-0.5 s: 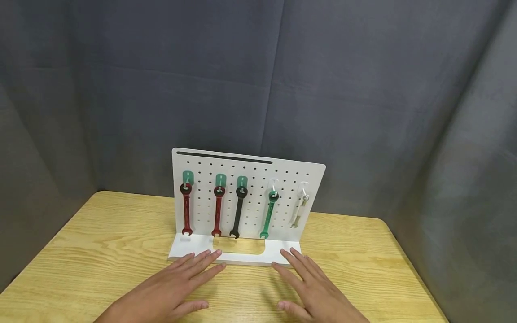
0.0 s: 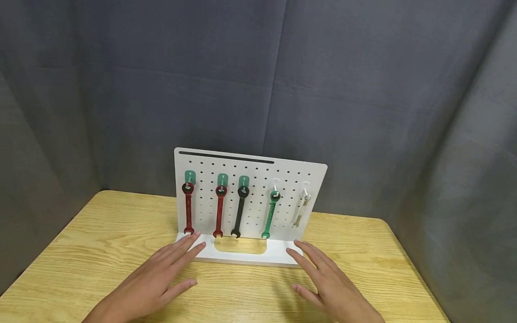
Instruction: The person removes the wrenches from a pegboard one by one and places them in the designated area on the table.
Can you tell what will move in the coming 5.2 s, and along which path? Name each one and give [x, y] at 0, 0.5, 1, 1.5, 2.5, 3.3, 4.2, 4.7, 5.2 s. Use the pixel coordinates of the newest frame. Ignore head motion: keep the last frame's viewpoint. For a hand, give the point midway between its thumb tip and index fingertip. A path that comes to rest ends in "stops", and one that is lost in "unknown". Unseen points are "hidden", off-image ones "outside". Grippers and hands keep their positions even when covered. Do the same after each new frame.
left hand: [206, 257] [195, 254] [188, 242] [186, 232] [189, 218] [193, 216] [197, 224] stops
right hand: [289, 262] [307, 239] [319, 210] [327, 181] [323, 167] [320, 169] stops

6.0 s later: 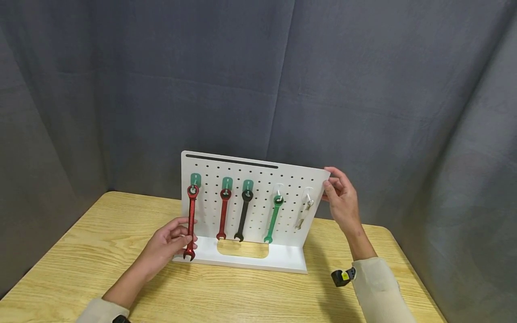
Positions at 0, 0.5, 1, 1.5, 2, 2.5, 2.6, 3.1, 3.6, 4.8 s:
red combination wrench: [191, 222] [191, 224] [189, 225] [188, 226] [186, 224] [186, 221] [186, 221] [177, 227] [167, 234] [168, 250]
left hand: [198, 225] [197, 223] [197, 220] [195, 219] [194, 217] [193, 215] [193, 215] [186, 220] [177, 227] [179, 242]

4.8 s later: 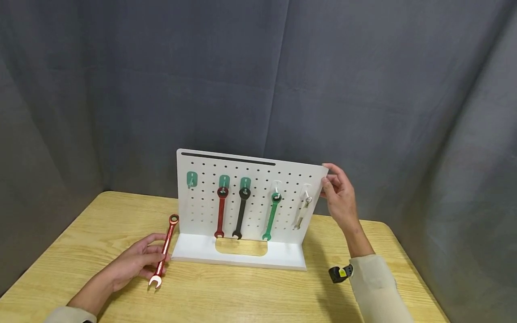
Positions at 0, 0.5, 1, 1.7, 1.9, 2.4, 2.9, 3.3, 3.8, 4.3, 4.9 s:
left hand: [176, 241] [176, 241] [171, 243] [174, 241] [175, 242] [177, 243] [178, 240] [183, 238] [196, 232] [210, 229] [219, 222]

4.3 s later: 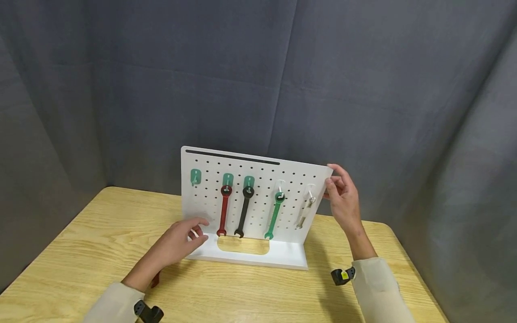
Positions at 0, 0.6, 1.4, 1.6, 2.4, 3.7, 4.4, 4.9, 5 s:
red combination wrench: [224, 212] [224, 212] [224, 212] [223, 212] [224, 215] [223, 222] [222, 225] stops
left hand: [212, 227] [222, 220] [225, 217] [225, 216] [226, 223] [227, 232] stops

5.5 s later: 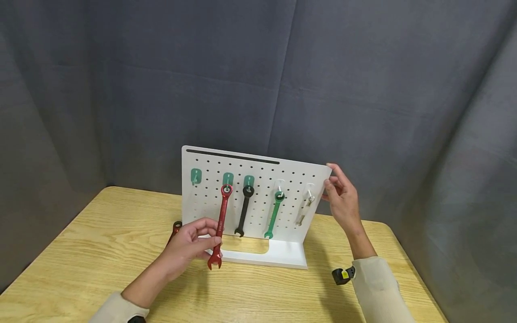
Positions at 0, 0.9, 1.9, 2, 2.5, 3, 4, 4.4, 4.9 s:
red combination wrench: [221, 225] [219, 223] [221, 222] [221, 221] [213, 222] [189, 232] [154, 242] [154, 246] [154, 248]
left hand: [226, 232] [224, 228] [225, 226] [225, 226] [218, 228] [194, 237] [162, 245] [162, 248] [162, 250]

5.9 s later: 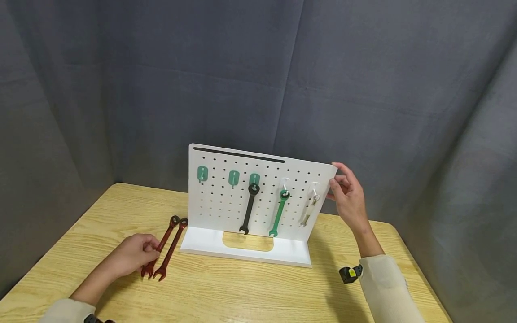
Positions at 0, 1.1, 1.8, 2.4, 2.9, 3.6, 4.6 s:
left hand: [169, 247] [180, 236] [214, 226] [229, 217] [246, 211] [252, 215] [252, 225]

